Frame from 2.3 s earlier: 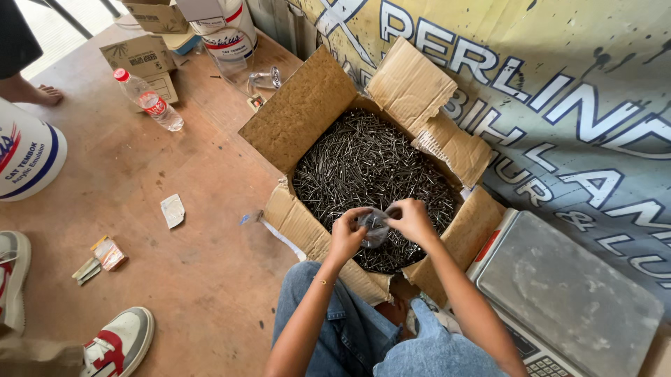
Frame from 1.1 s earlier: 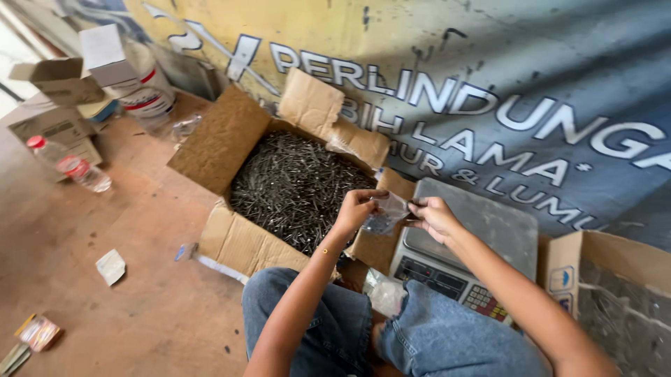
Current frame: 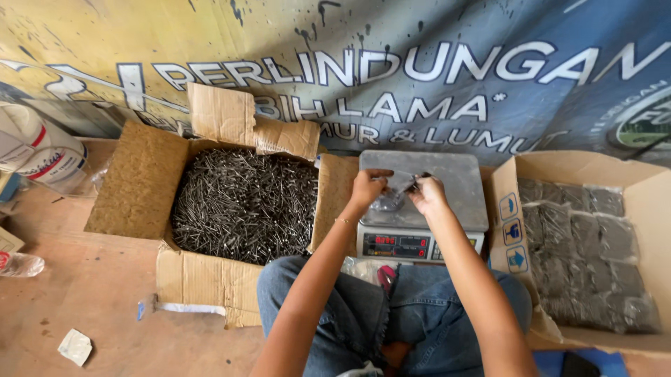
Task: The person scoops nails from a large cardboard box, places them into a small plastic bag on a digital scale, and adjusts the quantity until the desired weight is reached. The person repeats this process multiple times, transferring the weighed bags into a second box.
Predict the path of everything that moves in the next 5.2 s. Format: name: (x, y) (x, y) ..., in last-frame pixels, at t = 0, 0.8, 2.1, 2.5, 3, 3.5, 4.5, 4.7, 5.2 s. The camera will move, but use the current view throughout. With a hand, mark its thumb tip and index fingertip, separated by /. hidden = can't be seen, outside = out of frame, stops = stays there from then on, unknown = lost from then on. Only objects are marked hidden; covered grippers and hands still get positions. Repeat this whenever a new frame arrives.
left hand: (390, 178)/(399, 169) (376, 178)/(374, 180) (372, 175)/(373, 181) (393, 176)/(381, 176) (385, 175)/(384, 177) (389, 183)/(372, 169) (377, 184)/(373, 172) (382, 186)/(385, 181) (382, 205)/(376, 181)
right hand: (412, 170)/(417, 168) (405, 181)/(405, 179) (402, 177)/(398, 185) (379, 190)/(392, 184) (383, 191)/(387, 199) (377, 190)/(397, 180) (405, 185)/(408, 173) (392, 202)/(395, 181) (402, 199)/(411, 176)

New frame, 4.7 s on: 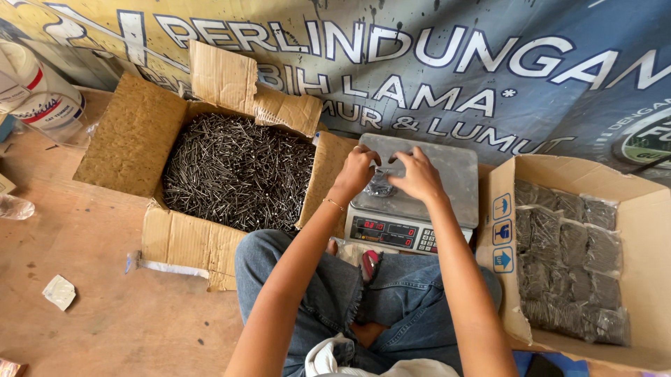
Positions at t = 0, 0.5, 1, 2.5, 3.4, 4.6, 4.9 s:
left hand: (380, 169)/(384, 164) (377, 188)/(375, 163) (304, 203)/(291, 192) (275, 227)/(235, 194) (270, 229)/(242, 202) (271, 232)/(249, 209) (272, 226)/(249, 207)
right hand: (388, 185)/(393, 165) (398, 184)/(410, 161) (411, 219)/(429, 203) (256, 220)/(262, 193) (270, 219)/(266, 202) (270, 194)/(265, 188) (269, 194)/(263, 184)

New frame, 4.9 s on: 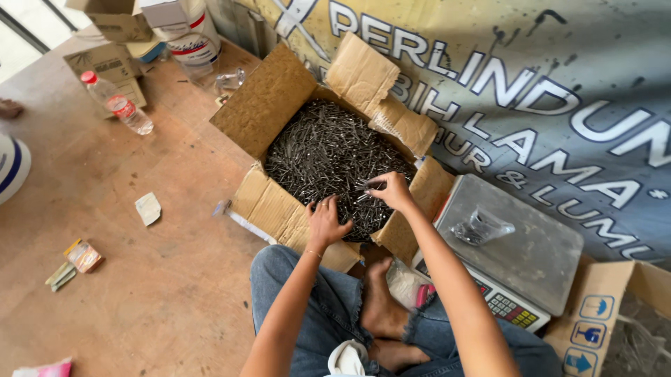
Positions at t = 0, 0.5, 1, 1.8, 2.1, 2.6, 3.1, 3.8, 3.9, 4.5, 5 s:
handful of dark nails: (371, 186) (526, 200) (527, 218) (516, 218) (519, 211) (513, 208) (526, 210) (509, 212) (508, 214) (537, 222) (531, 224)
left hand: (355, 226)/(340, 200) (494, 221)/(498, 217) (491, 230)/(504, 219) (497, 230)/(510, 213) (501, 231)/(515, 214) (508, 232)/(517, 214) (509, 230)/(520, 213) (498, 229)/(509, 213) (497, 229)/(507, 212) (476, 221)/(483, 202) (476, 226)/(479, 205)
right hand: (366, 196)/(364, 185) (514, 211)/(518, 199) (517, 229)/(519, 219) (506, 229)/(502, 215) (503, 227)/(498, 211) (499, 221)/(497, 211) (512, 219)/(515, 212) (488, 220)/(496, 216) (489, 224)/(496, 221) (517, 235)/(532, 230) (512, 238)/(524, 233)

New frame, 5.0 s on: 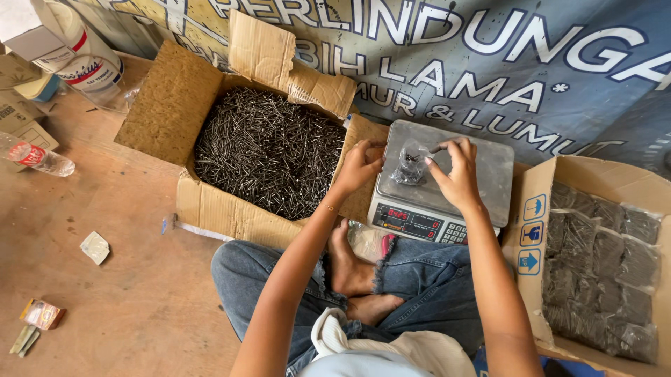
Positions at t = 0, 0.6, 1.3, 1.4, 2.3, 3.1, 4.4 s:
small clear plastic bag of nails: (410, 168) (410, 168) (410, 168) (410, 168) (410, 168) (410, 168) (409, 154)
handful of dark nails: hidden hidden hidden hidden (299, 181) (324, 162) (421, 122)
left hand: (391, 164)/(391, 144) (285, 196)/(262, 163) (287, 180)/(257, 157) (286, 177)/(256, 157) (287, 175)/(262, 160) (283, 178)/(262, 168) (417, 131)/(410, 125)
right hand: (428, 166)/(437, 158) (295, 213)/(283, 189) (286, 187)/(292, 174) (294, 191)/(298, 174) (294, 188)/(289, 184) (312, 171)/(317, 159) (403, 136)/(407, 127)

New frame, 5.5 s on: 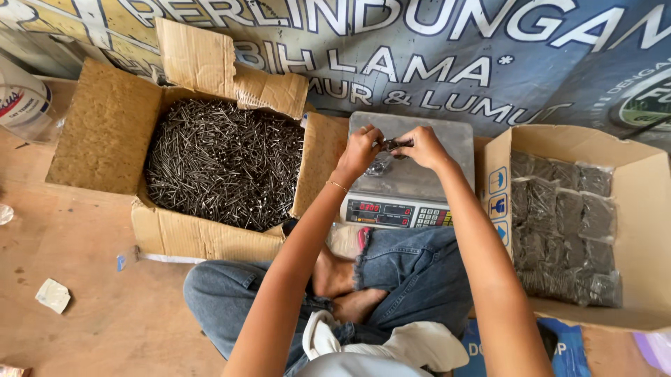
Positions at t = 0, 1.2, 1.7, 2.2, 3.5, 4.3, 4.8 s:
handful of dark nails: (396, 143) (395, 153) (374, 148) (377, 144) (390, 159) (385, 150) (401, 143)
left hand: (394, 145)/(390, 141) (375, 159)/(377, 160) (375, 152)/(383, 141) (375, 153)/(375, 142) (377, 152)/(386, 146) (386, 149)/(381, 147) (384, 148)/(387, 148)
right hand: (388, 158)/(387, 144) (384, 165)/(383, 150) (387, 152)/(386, 156) (368, 153)/(365, 144) (395, 172)/(394, 164) (381, 158)/(385, 155) (391, 149)/(390, 146)

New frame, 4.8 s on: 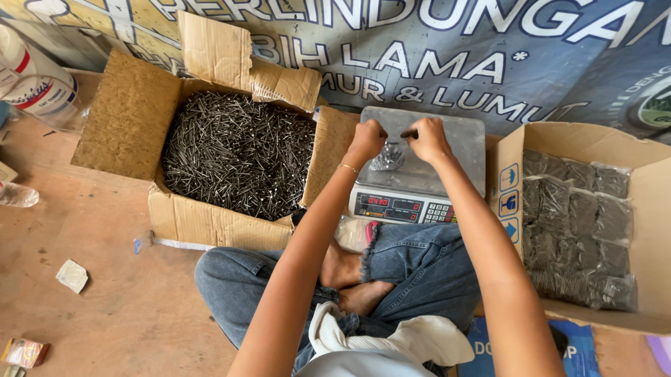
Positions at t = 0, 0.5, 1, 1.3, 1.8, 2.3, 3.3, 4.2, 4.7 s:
handful of dark nails: (409, 134) (410, 141) (415, 135) (408, 139) (409, 137) (416, 150) (414, 144) (417, 144) hidden
left hand: (392, 140)/(396, 140) (388, 144)/(393, 138) (394, 136)/(402, 131) (392, 139)/(398, 133) (393, 142)/(394, 139) (395, 165)/(395, 150) (402, 147)/(401, 143) (394, 150)/(389, 137) (393, 137)/(392, 138)
right hand: (400, 140)/(398, 138) (398, 149)/(397, 141) (408, 142)/(404, 135) (398, 149)/(395, 138) (399, 142)/(398, 135) (406, 155)/(404, 142) (398, 152)/(404, 142) (401, 145)/(410, 138) (404, 143)/(407, 138)

